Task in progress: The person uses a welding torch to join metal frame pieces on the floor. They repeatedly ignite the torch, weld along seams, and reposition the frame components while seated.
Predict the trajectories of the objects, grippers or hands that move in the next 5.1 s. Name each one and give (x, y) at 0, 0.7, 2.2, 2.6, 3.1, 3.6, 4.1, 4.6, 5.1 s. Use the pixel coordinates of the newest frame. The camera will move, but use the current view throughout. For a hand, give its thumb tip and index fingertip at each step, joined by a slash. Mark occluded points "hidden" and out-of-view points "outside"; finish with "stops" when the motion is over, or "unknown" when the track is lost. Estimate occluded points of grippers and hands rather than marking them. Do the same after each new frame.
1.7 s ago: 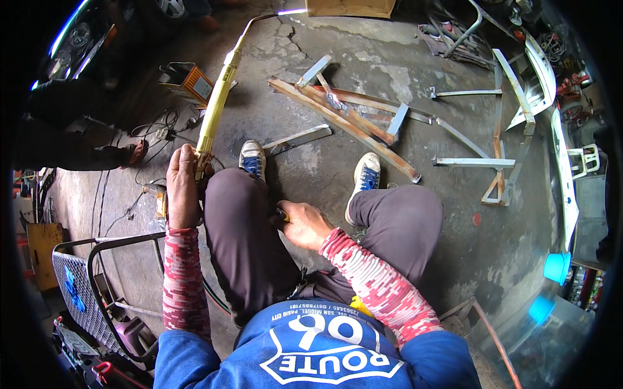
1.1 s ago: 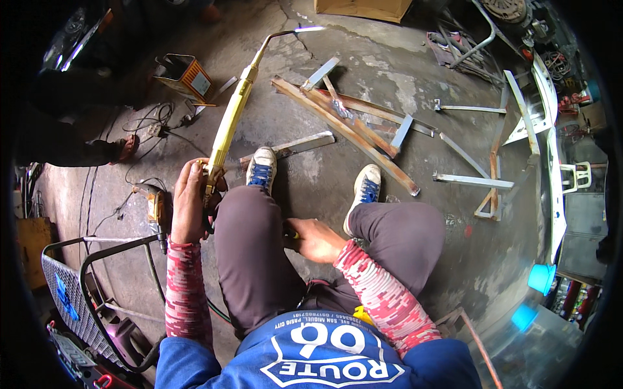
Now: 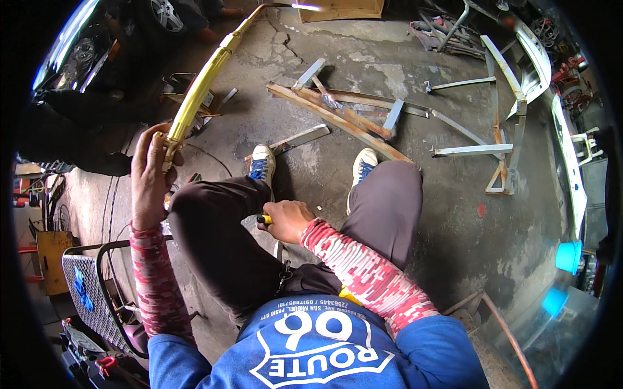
brass gas torch: (200, 89) (231, 64) (280, 88) (293, 99) (294, 109) stops
small yellow lighter: (265, 220) (257, 223) (290, 113) (297, 115) (295, 130) stops
left hand: (158, 136)/(170, 126) (195, 105)/(205, 104) (253, 113)/(258, 117) (267, 123)/(268, 123) (275, 125)/(273, 126) stops
right hand: (261, 225)/(273, 216) (259, 223)/(256, 208) (277, 105)/(276, 119) (287, 106)/(285, 119) (286, 122)/(282, 134) stops

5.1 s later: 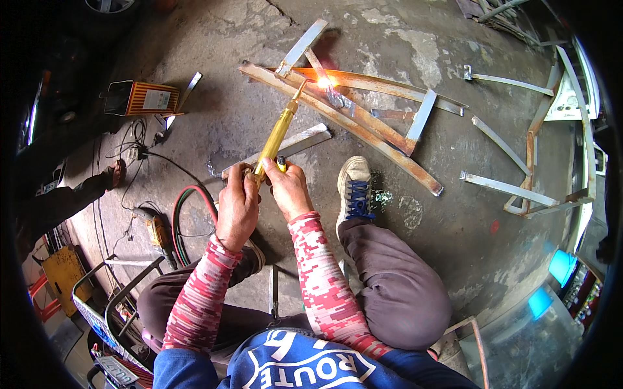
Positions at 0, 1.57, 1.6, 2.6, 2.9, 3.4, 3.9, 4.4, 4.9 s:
left hand: (249, 174)/(250, 168) (251, 177)/(252, 181) (251, 177)/(251, 181) (250, 174)/(249, 180) (249, 174)/(252, 173) (250, 174)/(253, 177) (250, 174)/(254, 173) (248, 175)/(253, 174) (251, 173)/(254, 180)

